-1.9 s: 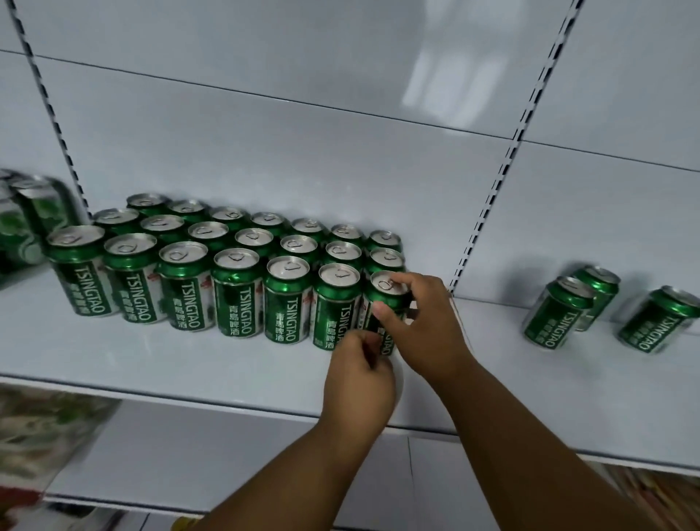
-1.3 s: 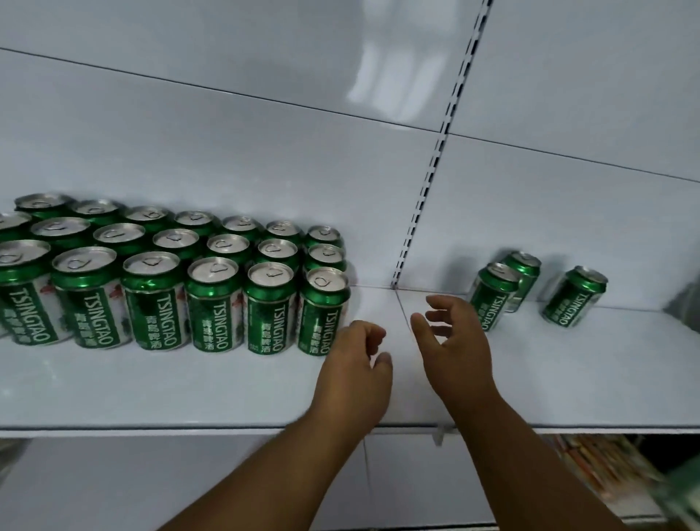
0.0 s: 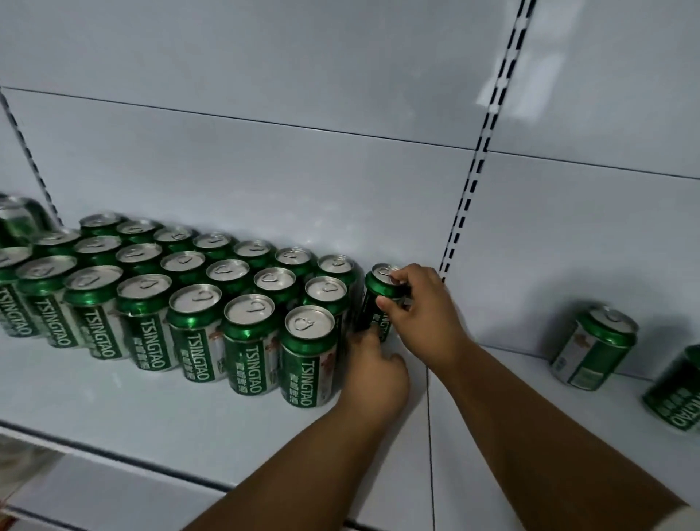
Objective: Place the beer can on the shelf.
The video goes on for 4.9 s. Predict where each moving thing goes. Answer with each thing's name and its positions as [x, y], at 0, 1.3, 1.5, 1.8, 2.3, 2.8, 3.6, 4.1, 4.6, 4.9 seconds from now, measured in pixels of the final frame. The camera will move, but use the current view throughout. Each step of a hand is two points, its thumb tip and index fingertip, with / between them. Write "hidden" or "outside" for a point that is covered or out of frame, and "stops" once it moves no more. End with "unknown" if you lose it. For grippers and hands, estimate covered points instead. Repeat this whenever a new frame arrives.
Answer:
green Tsingtao beer can: [593, 347] [610, 355] [588, 358] [508, 358] [424, 327] [385, 326] [367, 335] [376, 324] stops
green Tsingtao beer can: [678, 391] [678, 391] [678, 391] [678, 391] [678, 391] [678, 391] [678, 391] [678, 391] [694, 385] [679, 382]
left hand: [392, 353]/[381, 314] [574, 414]/[563, 371] [536, 390]/[535, 360] [495, 367]/[469, 313] [439, 298]/[415, 282] [382, 332]/[425, 288] [369, 328]/[403, 297] [489, 341]/[509, 315] [690, 382]/[694, 350] outside
right hand: [379, 300]/[390, 279] [594, 352]/[610, 337] [559, 351]/[592, 336] [492, 324]/[522, 306] [394, 363]/[425, 317] [371, 359]/[390, 319] [364, 361]/[386, 340] [519, 375]/[541, 364] outside [673, 395]/outside

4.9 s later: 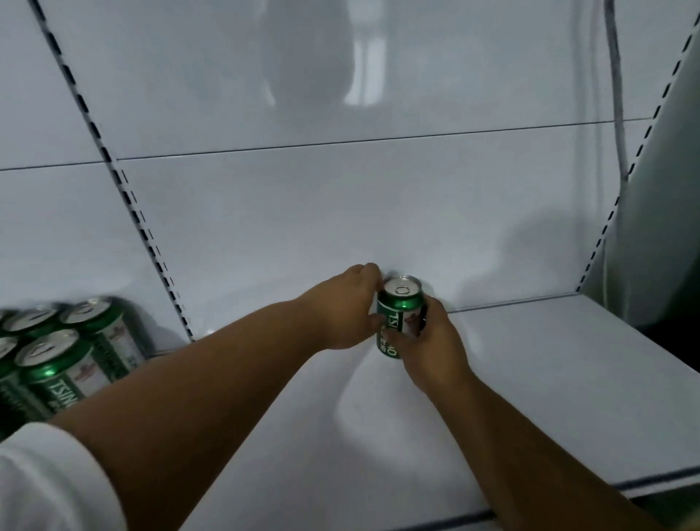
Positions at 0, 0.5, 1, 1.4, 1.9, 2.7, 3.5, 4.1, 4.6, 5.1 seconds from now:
green Tsingtao beer can: [399, 316] [245, 336] [67, 409] [25, 435] [6, 443] [31, 437] [24, 436] outside outside outside
left hand: [386, 314]/[384, 283] [246, 295]/[257, 283] [31, 391]/[67, 353] outside/[20, 376] [2, 371]/[41, 311] [41, 379]/[69, 312] outside/[51, 363] outside outside outside
right hand: [380, 332]/[402, 295] [238, 342]/[234, 320] [34, 441]/[65, 386] [6, 467]/[17, 411] [61, 349]/[81, 335] [78, 321]/[21, 331] [31, 452]/[53, 412] outside/[15, 382] outside outside/[15, 318]

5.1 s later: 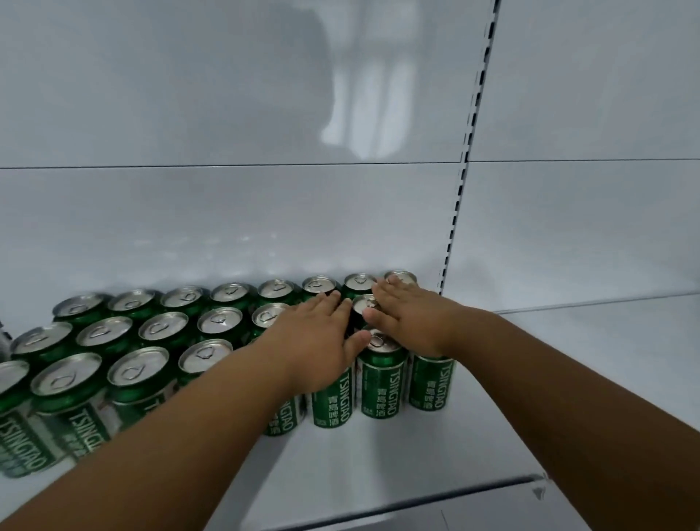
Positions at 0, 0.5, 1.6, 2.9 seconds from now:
left hand: [371, 332]/[350, 291] [313, 331]/[293, 291] [38, 307]/[61, 297] [58, 348]/[78, 308]
right hand: [365, 311]/[373, 279] [335, 315]/[346, 278] [199, 322]/[236, 281] [58, 351]/[104, 305]

